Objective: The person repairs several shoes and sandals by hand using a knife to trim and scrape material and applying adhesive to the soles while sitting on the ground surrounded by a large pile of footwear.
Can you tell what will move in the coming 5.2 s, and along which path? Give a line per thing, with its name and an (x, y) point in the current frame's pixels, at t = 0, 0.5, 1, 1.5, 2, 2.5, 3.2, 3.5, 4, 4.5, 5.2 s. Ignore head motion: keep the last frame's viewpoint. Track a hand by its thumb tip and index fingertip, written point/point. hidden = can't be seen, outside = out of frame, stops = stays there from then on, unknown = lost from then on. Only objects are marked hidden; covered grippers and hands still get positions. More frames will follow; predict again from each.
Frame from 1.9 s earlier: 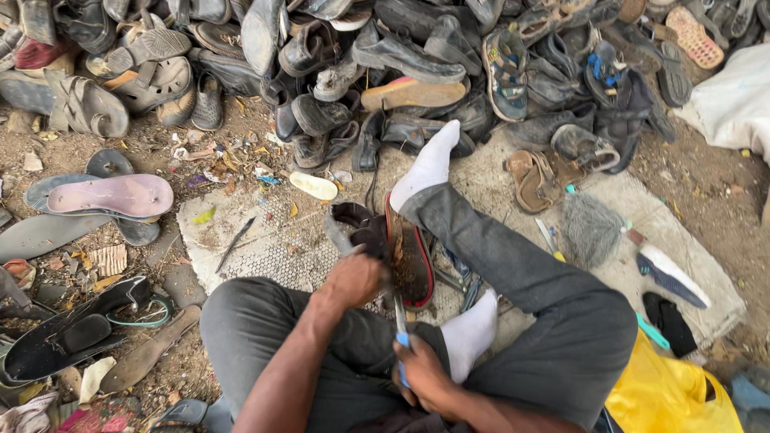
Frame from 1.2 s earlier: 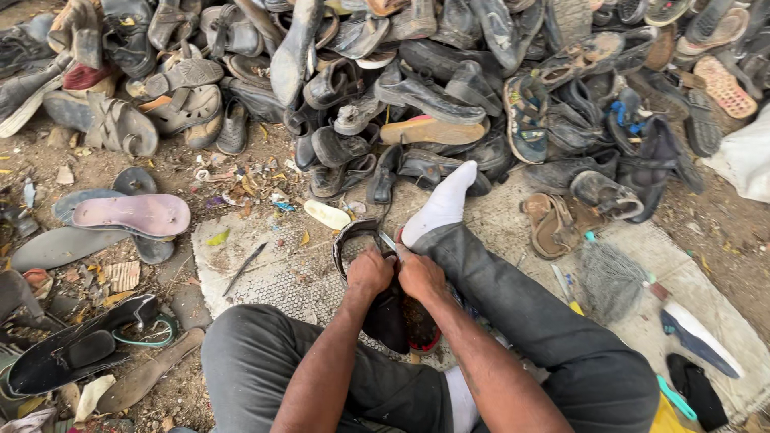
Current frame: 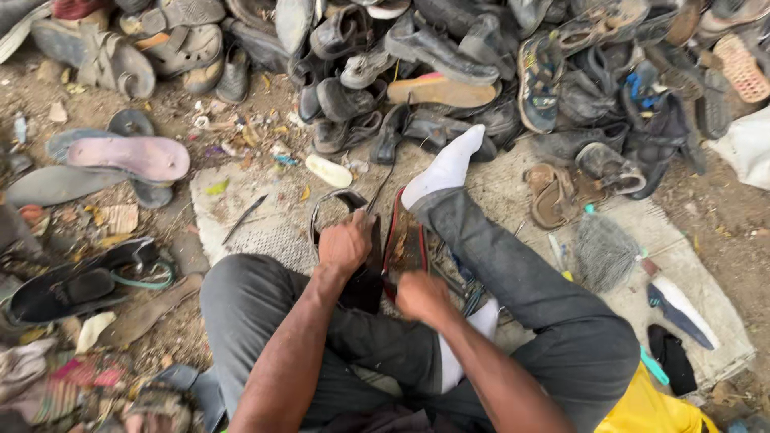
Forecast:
blue-handled knife: hidden (390, 289) (399, 276) (463, 278) (416, 277) (441, 268) (487, 280) (522, 289) (511, 113) (492, 135) (434, 238)
dark brown shoe upper: (351, 253) (352, 258) (339, 258) (303, 229) (351, 235) (59, 229) hidden hidden hidden hidden hidden
large worn brown sole: (405, 247) (405, 247) (405, 247) (405, 247) (405, 247) (405, 247) (453, 280) (455, 320) hidden hidden hidden
thin red trim strip: (391, 241) (391, 241) (391, 241) (391, 241) (397, 247) (192, 244) hidden hidden hidden hidden hidden
black strapped shoe with brown inner sole: (439, 132) (439, 132) (439, 132) (439, 132) (439, 132) (439, 132) (439, 132) (439, 132) (439, 132) (439, 132) (377, 262)
left hand: (370, 220)/(362, 223) (370, 226)/(364, 229) (339, 208)/(331, 214) (289, 191)/(275, 199) (385, 236)/(372, 226) (250, 204)/(235, 184) (283, 235)/(280, 223) (340, 219)/(331, 211) (349, 218)/(344, 212) (349, 217)/(347, 216) (342, 204)/(337, 199)
right hand: (406, 298)/(408, 295) (407, 306)/(395, 294) (419, 288)/(402, 275) (475, 302)/(471, 287) (429, 297)/(425, 280) (438, 281)/(449, 263) (457, 302)/(469, 306) (495, 326)/(503, 324) (520, 142)/(528, 134) (488, 160)/(495, 154) (414, 242)/(430, 243)

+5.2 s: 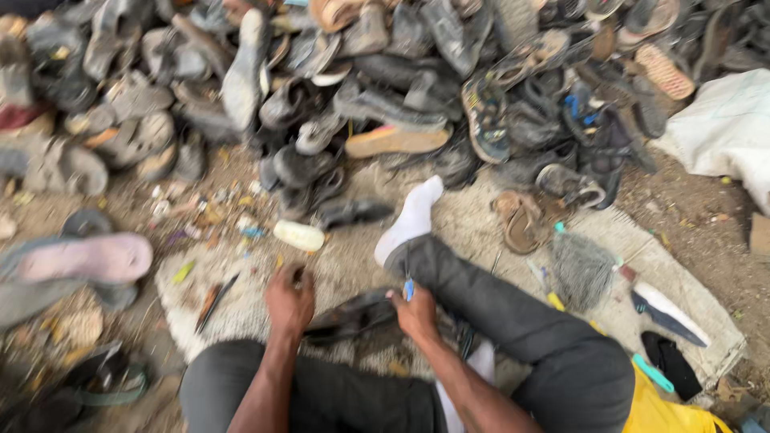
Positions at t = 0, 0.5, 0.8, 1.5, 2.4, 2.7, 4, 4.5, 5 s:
blue-handled knife: (408, 284) (428, 290) (424, 311) (391, 293) (387, 320) (380, 306) (404, 337) (423, 322) (410, 343)
black strapped shoe with brown inner sole: (355, 316) (380, 296) (389, 274) (379, 283) (384, 278) (383, 277) (406, 273) (405, 282) (408, 272)
left hand: (307, 270)/(302, 265) (356, 319)/(351, 305) (381, 297)/(370, 287) (382, 294)/(374, 290) (382, 294)/(376, 289) (380, 296)/(371, 294) (403, 315)/(398, 309) (434, 312)/(426, 309) (429, 294)/(420, 304)
right hand: (388, 292)/(404, 290) (429, 313)/(425, 326) (437, 334)/(437, 344) (408, 328)/(405, 304) (387, 326)/(384, 324) (384, 319)/(381, 322) (400, 349)/(395, 334) (424, 329)/(421, 325) (409, 359)/(404, 356)

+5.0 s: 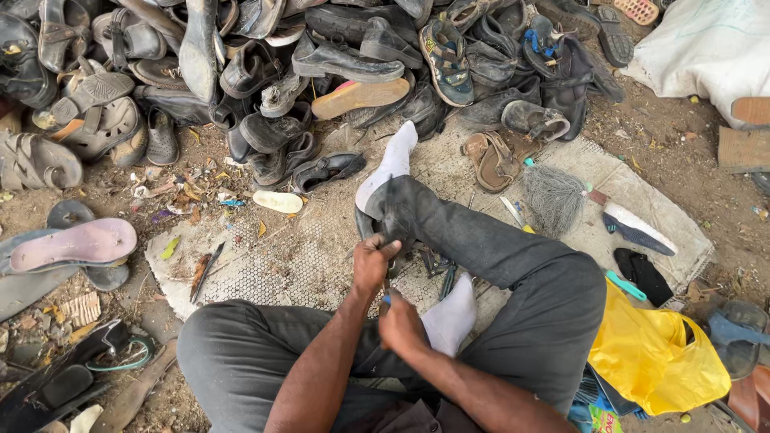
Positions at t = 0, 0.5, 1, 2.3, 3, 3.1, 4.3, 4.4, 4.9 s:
blue-handled knife: (386, 292) (395, 295) (379, 286) (399, 263) (376, 259) (372, 265) (366, 279) (371, 294) (375, 291)
black strapped shoe with brown inner sole: (380, 229) (381, 236) (382, 232) (339, 271) (318, 280) (313, 280) (334, 273) (334, 272) (345, 260)
left hand: (401, 245)/(392, 255) (388, 234)/(382, 240) (398, 249)/(393, 253) (389, 254)/(381, 245) (358, 250)/(349, 241) (357, 252)/(351, 245) (349, 240)/(346, 239) (347, 238)/(344, 237) (345, 270)/(331, 264)
right hand: (386, 307)/(382, 305) (393, 313)/(390, 303) (377, 296)/(372, 298) (404, 266)/(402, 268) (378, 263)/(375, 256) (380, 270)/(379, 265) (375, 294)/(373, 283) (380, 315)/(379, 294) (384, 309)/(385, 300)

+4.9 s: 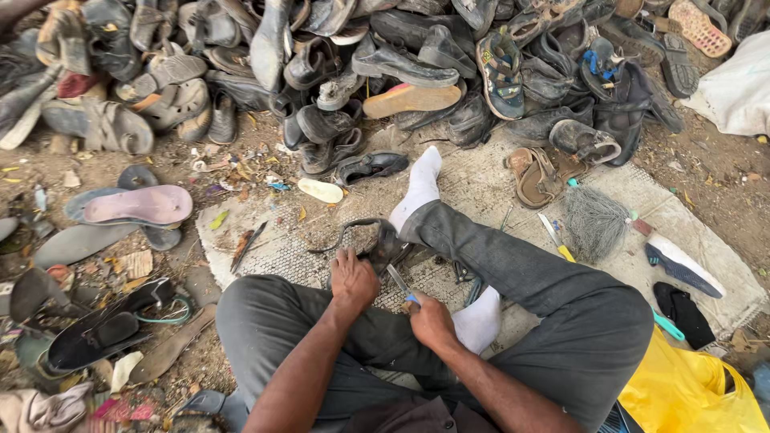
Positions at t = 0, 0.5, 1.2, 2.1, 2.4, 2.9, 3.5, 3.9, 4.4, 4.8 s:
blue-handled knife: (402, 285) (411, 268) (414, 262) (388, 311) (414, 272) (392, 253) (383, 308) (420, 273) (408, 266) (404, 266)
black strapped shoe with brown inner sole: (378, 250) (393, 244) (404, 242) (402, 251) (397, 255) (395, 257) (388, 257) stops
black shoe upper with strap: hidden hidden hidden (375, 230) (356, 222) (371, 230) (286, 255) (203, 257) (372, 238) (355, 232)
left hand: (375, 260)/(362, 252) (389, 260)/(384, 244) (395, 261)/(397, 254) (376, 237)/(382, 234) (389, 249)/(362, 246) (377, 262)/(367, 260) (280, 262)/(277, 250) (258, 274)/(234, 269) (386, 266)/(364, 260) (350, 258)/(347, 256)
right hand: (408, 303)/(410, 295) (414, 285)/(414, 280) (415, 268)/(416, 267) (390, 324)/(391, 311) (426, 302)/(426, 284) (405, 275)/(400, 257) (400, 320)/(392, 310) (433, 295)/(433, 275) (418, 280)/(416, 267) (415, 286)/(415, 273)

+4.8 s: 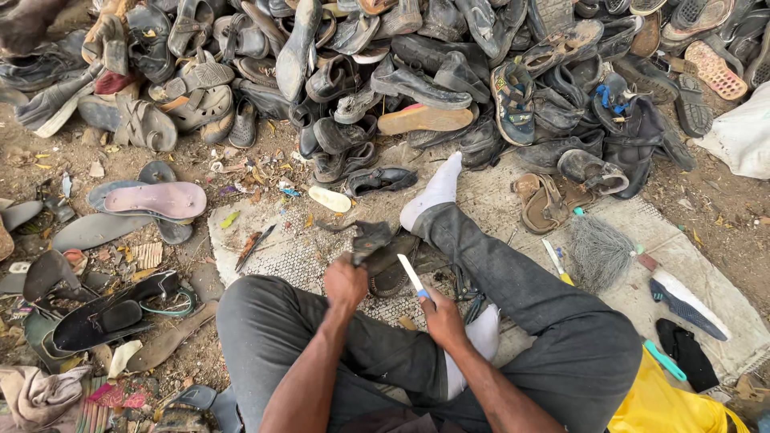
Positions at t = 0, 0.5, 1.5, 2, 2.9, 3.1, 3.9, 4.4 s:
blue-handled knife: (413, 278) (421, 262) (458, 302) (432, 270) (411, 254) (419, 269) (403, 277) (392, 271)
small black shoe: (381, 180) (381, 180) (397, 170) (394, 241) (404, 247) (406, 246) (405, 240) (397, 237)
left hand: (361, 265)/(358, 263) (196, 320)/(195, 310) (389, 189)/(389, 174) (381, 257)/(387, 251) (404, 254)/(397, 251) (403, 256)/(395, 255) (399, 247)/(391, 243) (397, 242)/(395, 246)
right hand: (422, 299)/(423, 286) (403, 276)/(409, 277) (446, 295)/(440, 313) (443, 292)/(442, 306) (419, 277)/(421, 262) (423, 291)/(429, 273) (403, 287)/(402, 290) (393, 281)/(393, 283)

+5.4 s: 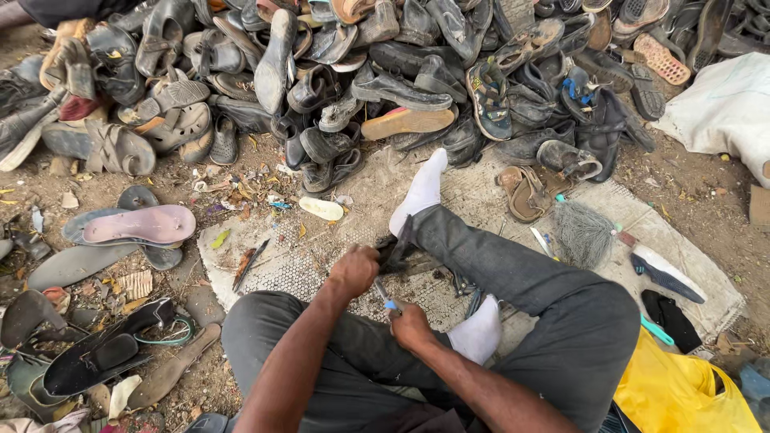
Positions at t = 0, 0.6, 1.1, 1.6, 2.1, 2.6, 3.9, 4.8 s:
blue-handled knife: (385, 297) (419, 283) (412, 286) (402, 303) (407, 287) (406, 254) (407, 270) (420, 312)
small black shoe: (391, 253) (399, 248) (399, 243) (401, 250) (412, 248) (394, 262) (389, 271) (390, 264)
left hand: (362, 266)/(363, 269) (419, 272)/(417, 266) (412, 256)/(409, 254) (408, 244)/(404, 242) (399, 278)/(411, 263) (404, 258)/(401, 257) (392, 247)/(390, 256) (390, 243)/(391, 252)
right hand: (389, 310)/(385, 303) (421, 287)/(420, 283) (410, 295)/(410, 296) (397, 318)/(401, 309) (407, 293)/(405, 288) (416, 266)/(416, 263) (410, 280)/(412, 277) (428, 330)/(427, 318)

